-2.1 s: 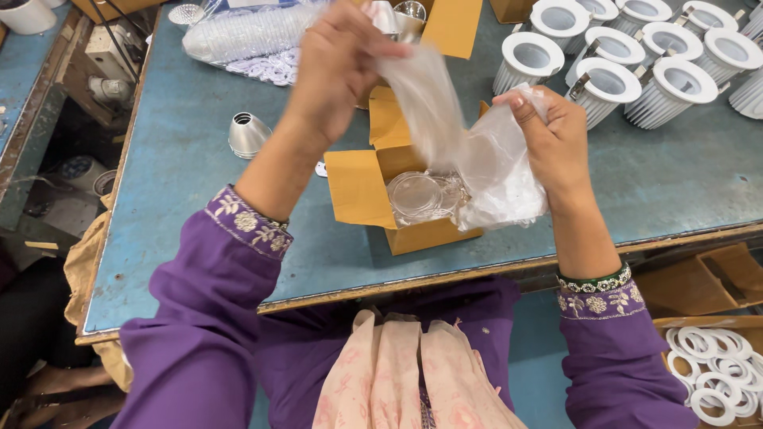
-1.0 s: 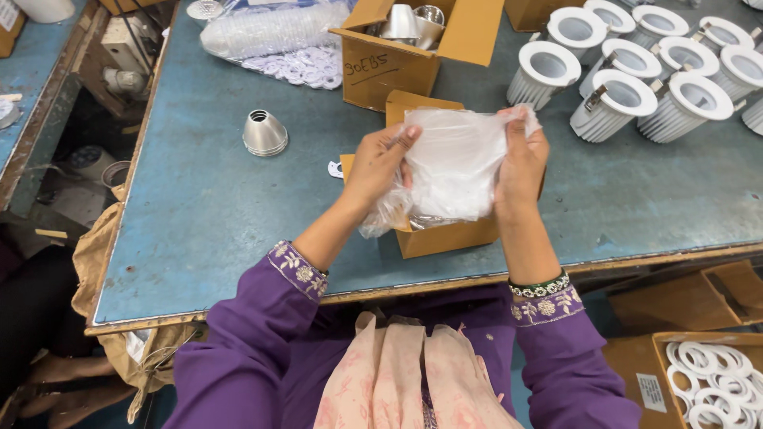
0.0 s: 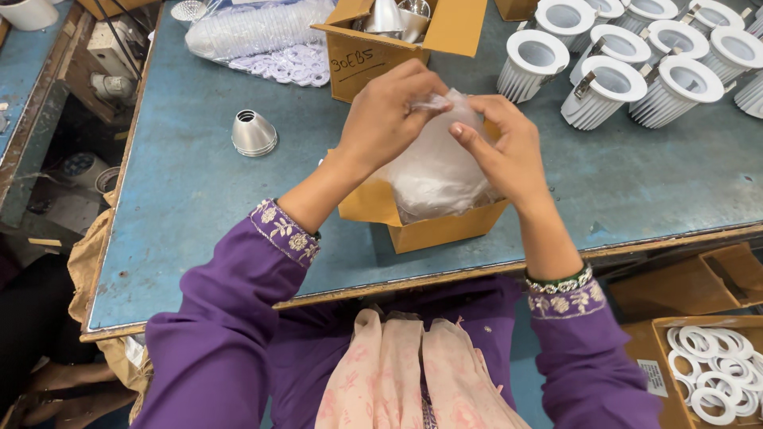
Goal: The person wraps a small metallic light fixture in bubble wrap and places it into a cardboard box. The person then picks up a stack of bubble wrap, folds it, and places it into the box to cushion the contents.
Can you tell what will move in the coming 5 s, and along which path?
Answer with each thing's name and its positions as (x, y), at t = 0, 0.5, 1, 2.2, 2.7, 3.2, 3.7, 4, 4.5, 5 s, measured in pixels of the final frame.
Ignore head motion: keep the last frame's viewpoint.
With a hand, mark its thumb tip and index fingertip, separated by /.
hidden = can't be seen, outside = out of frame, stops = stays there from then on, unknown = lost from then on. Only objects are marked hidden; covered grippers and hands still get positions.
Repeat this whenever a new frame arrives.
translucent plastic wrap bunch: (439, 155) (436, 146) (439, 132) (449, 122) (468, 119) (474, 97) (484, 126) (493, 141) (476, 134) (482, 115)
left hand: (443, 109)/(439, 99) (440, 85)/(439, 71) (460, 70)/(456, 55) (442, 145)/(431, 68) (432, 97)/(429, 84) (449, 76)/(447, 62) (413, 100)/(406, 68) (409, 134)/(399, 114) (465, 82)/(467, 67) (424, 127)/(420, 108)
right hand: (453, 128)/(462, 105) (454, 97)/(451, 91) (467, 86)/(463, 86) (486, 75)/(488, 84) (527, 68)/(520, 76) (544, 53)/(537, 56) (490, 89)/(497, 70) (508, 98)/(512, 114) (471, 113)/(475, 101) (492, 90)/(493, 89)

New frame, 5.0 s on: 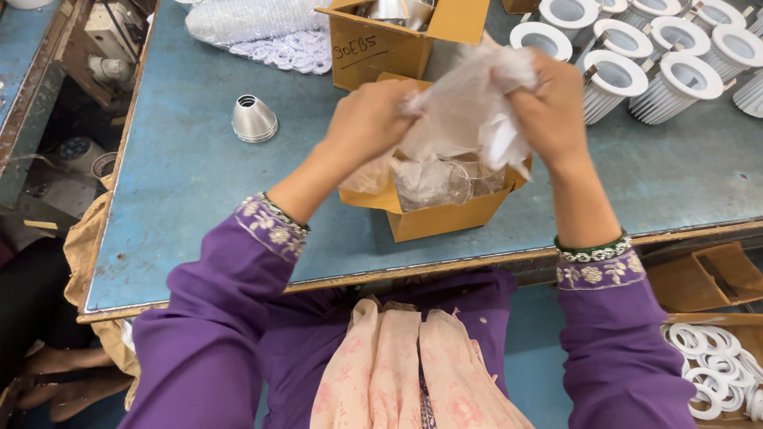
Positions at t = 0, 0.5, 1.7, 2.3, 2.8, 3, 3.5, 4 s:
translucent plastic wrap bunch: (483, 105) (483, 89) (499, 130) (501, 140) (483, 106) (480, 100) (534, 133) (476, 119)
left hand: (423, 116)/(420, 96) (413, 104)/(404, 97) (397, 158)/(397, 155) (439, 74)/(437, 62) (450, 108)/(446, 28) (428, 124)/(421, 94) (405, 111)/(398, 101) (435, 108)/(433, 94)
right hand: (494, 80)/(495, 79) (523, 63)/(530, 55) (533, 72)/(516, 86) (491, 117)/(494, 100) (481, 105)/(484, 97) (479, 98)/(479, 91) (528, 100)/(539, 69) (466, 116)/(480, 102)

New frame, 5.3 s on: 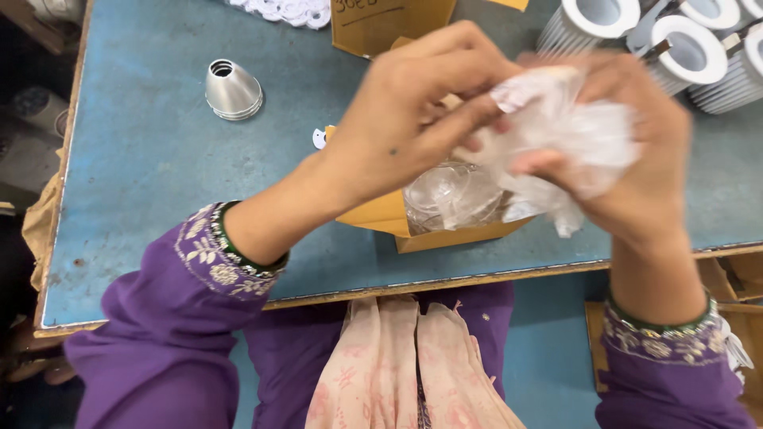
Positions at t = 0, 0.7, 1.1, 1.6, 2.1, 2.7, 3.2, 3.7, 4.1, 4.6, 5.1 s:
translucent plastic wrap bunch: (563, 141) (693, 127) (632, 188) (563, 166) (635, 179) (631, 139) (560, 124) (585, 221) (570, 220) stops
left hand: (505, 103)/(515, 83) (501, 126)/(482, 114) (542, 139)/(537, 120) (485, 151)/(475, 130) (516, 139)/(506, 125) (585, 230)/(650, 128) (535, 152)/(557, 146) (428, 214)/(486, 151) (429, 189)/(473, 137) (430, 133)/(449, 109) (439, 223)/(486, 144)
right hand: (539, 133)/(572, 120) (695, 126)/(733, 111) (582, 186)/(641, 90) (553, 143)/(554, 141) (612, 146)/(644, 88) (685, 109)/(678, 80) (619, 120)/(572, 100) (608, 199)/(614, 198) (552, 198)/(562, 197) (559, 201)/(563, 191) (555, 201)/(563, 188)

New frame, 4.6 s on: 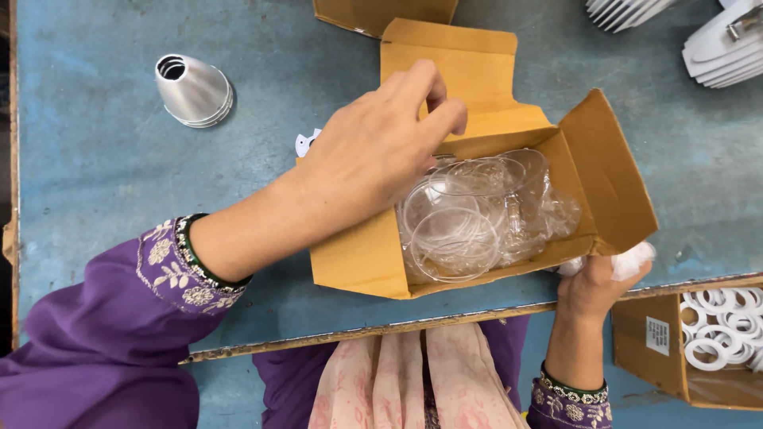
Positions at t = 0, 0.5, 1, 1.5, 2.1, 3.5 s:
left hand: (428, 157)/(454, 128) (439, 272)/(506, 182) (442, 246)/(495, 171) (444, 184)/(502, 146) (439, 196)/(497, 157) (444, 206)/(484, 156)
right hand: (600, 226)/(607, 208) (596, 226)/(608, 205) (590, 228)/(606, 206) (590, 226)/(603, 217) (593, 225)/(608, 210) (605, 231)/(622, 204)

